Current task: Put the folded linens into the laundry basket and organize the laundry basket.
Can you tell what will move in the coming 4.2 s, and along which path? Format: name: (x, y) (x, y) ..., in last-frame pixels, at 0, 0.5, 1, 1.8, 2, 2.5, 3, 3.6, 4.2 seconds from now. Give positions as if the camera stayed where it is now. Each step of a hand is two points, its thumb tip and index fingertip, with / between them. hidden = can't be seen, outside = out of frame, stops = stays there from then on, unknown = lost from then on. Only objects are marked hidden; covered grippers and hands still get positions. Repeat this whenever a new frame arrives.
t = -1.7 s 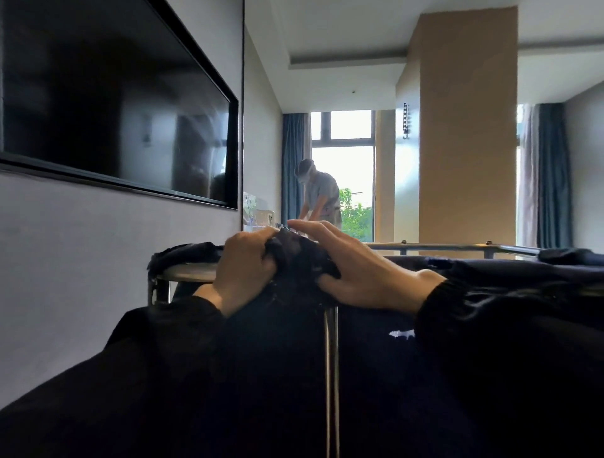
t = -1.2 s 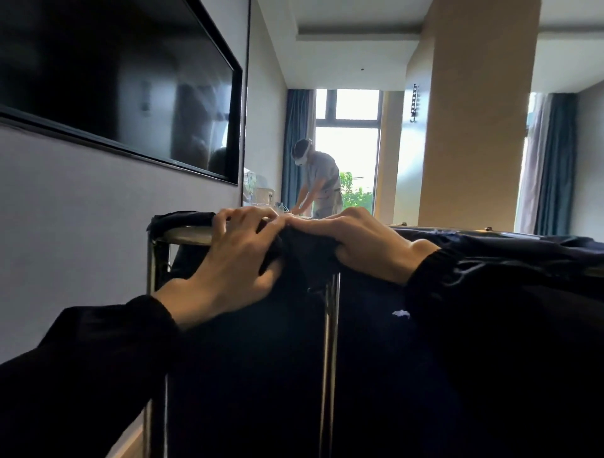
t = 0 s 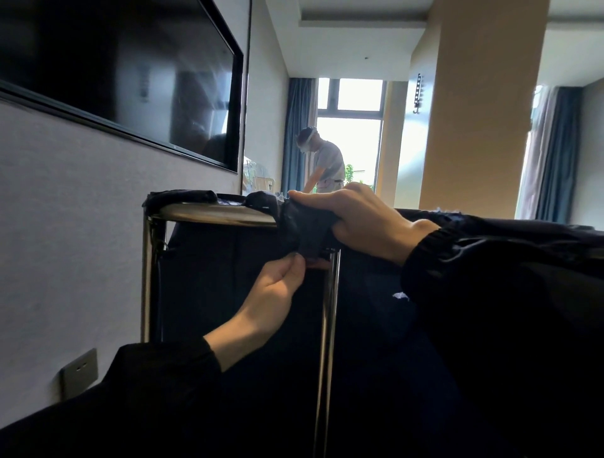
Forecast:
left hand: (306, 254)/(329, 266) (307, 259)/(310, 264) (318, 273)/(312, 257) (300, 263)/(300, 258) (303, 255)/(307, 255) (320, 267)/(317, 261) (300, 257)/(308, 255) (308, 251)/(319, 242) (322, 275)/(314, 263)

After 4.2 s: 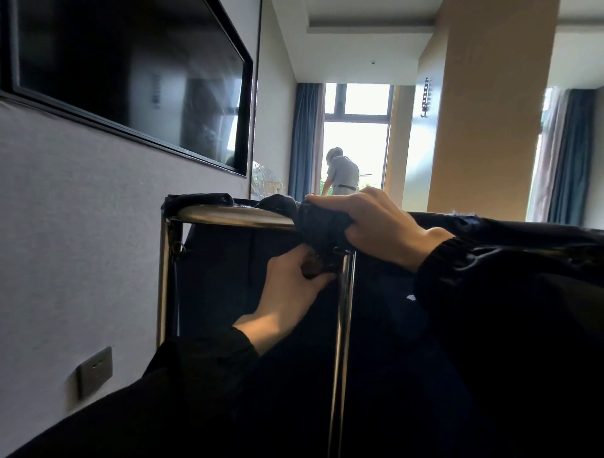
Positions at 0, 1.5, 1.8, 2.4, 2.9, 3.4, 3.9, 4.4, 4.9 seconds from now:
navy fabric laundry cart liner: (326, 326) (326, 325) (330, 328) (331, 325) (326, 328) (324, 325) (375, 286) (502, 207) (466, 282)
left hand: (334, 275)/(326, 263) (336, 276)/(331, 267) (328, 271)/(323, 266) (331, 272)/(326, 267) (331, 277)/(323, 269) (307, 245)/(306, 246) (319, 192)/(324, 208) (363, 217)/(360, 228) (396, 265)/(397, 274)
right hand: (355, 215)/(306, 191) (352, 217)/(304, 191) (354, 216)/(305, 190) (356, 214)/(306, 189) (355, 214)/(304, 194) (344, 217)/(305, 196) (337, 230)/(312, 215) (429, 197)/(417, 208) (487, 274)/(469, 284)

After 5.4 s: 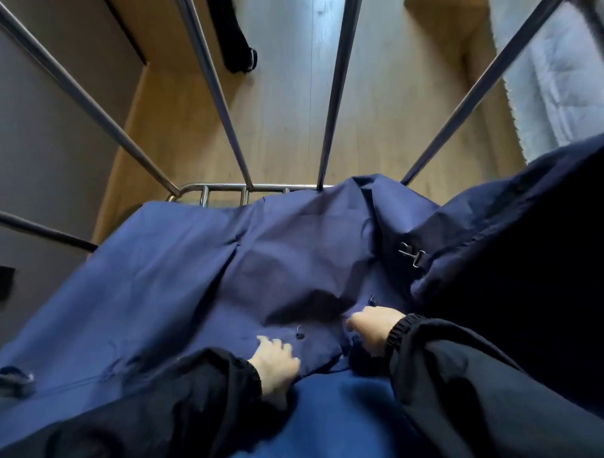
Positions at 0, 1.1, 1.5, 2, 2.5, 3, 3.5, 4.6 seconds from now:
navy fabric laundry cart liner: (330, 302) (332, 265) (309, 277) (296, 275) (339, 313) outside outside outside
small metal hook clip: (372, 302) (372, 302) (372, 302) (328, 272) hidden hidden hidden (442, 397)
left hand: (285, 385)/(284, 354) (229, 208)/(229, 218) (223, 213)/(228, 232) (225, 233)/(231, 251) (277, 299)/(271, 297) outside outside outside
right hand: (363, 340)/(351, 327) (377, 309)/(363, 289) (342, 290)/(350, 284) (346, 298)/(356, 300) (400, 249)/(402, 253) unknown

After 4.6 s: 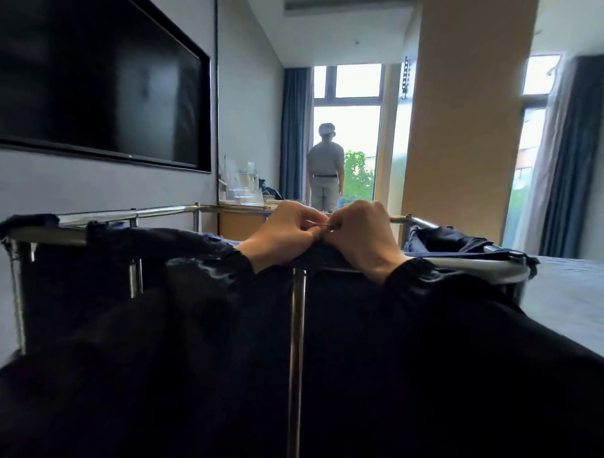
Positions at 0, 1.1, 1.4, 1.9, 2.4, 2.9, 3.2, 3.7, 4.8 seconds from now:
navy fabric laundry cart liner: (316, 330) (321, 335) (320, 340) (329, 349) (292, 355) (288, 343) (294, 336) (287, 336) (290, 340)
small metal hook clip: (323, 226) (342, 210) (339, 206) (332, 194) (324, 249) (327, 235) (330, 224) (319, 226) (316, 204)
left hand: (327, 230)/(335, 228) (332, 242)/(322, 248) (328, 228)/(312, 242) (296, 196)/(297, 222) (307, 267)/(302, 253) (314, 252)/(311, 232) (303, 236)/(324, 218) (323, 236)/(331, 226) (324, 212)/(318, 234)
right hand: (321, 223)/(320, 225) (337, 211)/(340, 204) (329, 210)/(334, 203) (331, 199)/(328, 195) (321, 259)/(315, 250) (327, 240)/(318, 234) (335, 223)/(328, 224) (325, 228)/(316, 227) (318, 226)/(327, 226)

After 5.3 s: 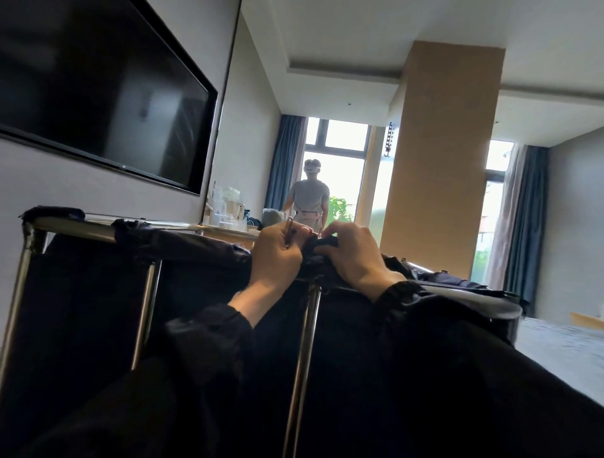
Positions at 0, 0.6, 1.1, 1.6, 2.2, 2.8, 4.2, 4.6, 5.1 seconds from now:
small metal hook clip: (288, 229) (296, 238) (302, 245) (311, 244) (300, 245) stops
left hand: (306, 228)/(312, 236) (311, 241)/(311, 246) (304, 248)/(306, 243) (307, 249)/(310, 237) (291, 246)/(301, 248) (299, 241)/(294, 260) (276, 237)/(279, 242) (293, 240)/(293, 244) (278, 240)/(286, 245)
right hand: (314, 245)/(322, 237) (323, 253)/(321, 247) (305, 248)/(305, 257) (317, 241)/(316, 248) (301, 251)/(307, 249) (295, 251)/(307, 253) (312, 247)/(297, 240) (310, 249)/(300, 250) (312, 246)/(304, 247)

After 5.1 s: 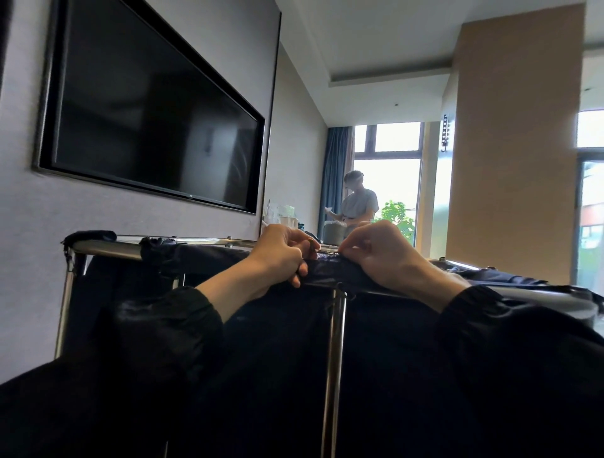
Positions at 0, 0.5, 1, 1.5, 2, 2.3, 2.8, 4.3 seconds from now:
navy fabric laundry cart liner: (316, 349) (318, 348) (353, 327) (368, 295) (342, 314) (336, 315) (332, 330) (328, 319)
small metal hook clip: (327, 249) (329, 246) (345, 252) (355, 261) (343, 287) (343, 294) (361, 307) (354, 286)
left hand: (308, 245)/(317, 250) (320, 241)/(322, 230) (335, 249)/(339, 255) (345, 257)/(354, 257) (336, 291)/(339, 293) (347, 296)/(345, 298) (313, 324)/(316, 317) (303, 300)/(307, 302)
right hand: (343, 249)/(335, 251) (348, 245)/(340, 247) (365, 259)/(358, 265) (369, 282)/(363, 282) (344, 298)/(346, 297) (342, 297)/(340, 296) (370, 310)/(367, 306) (356, 293)/(359, 289)

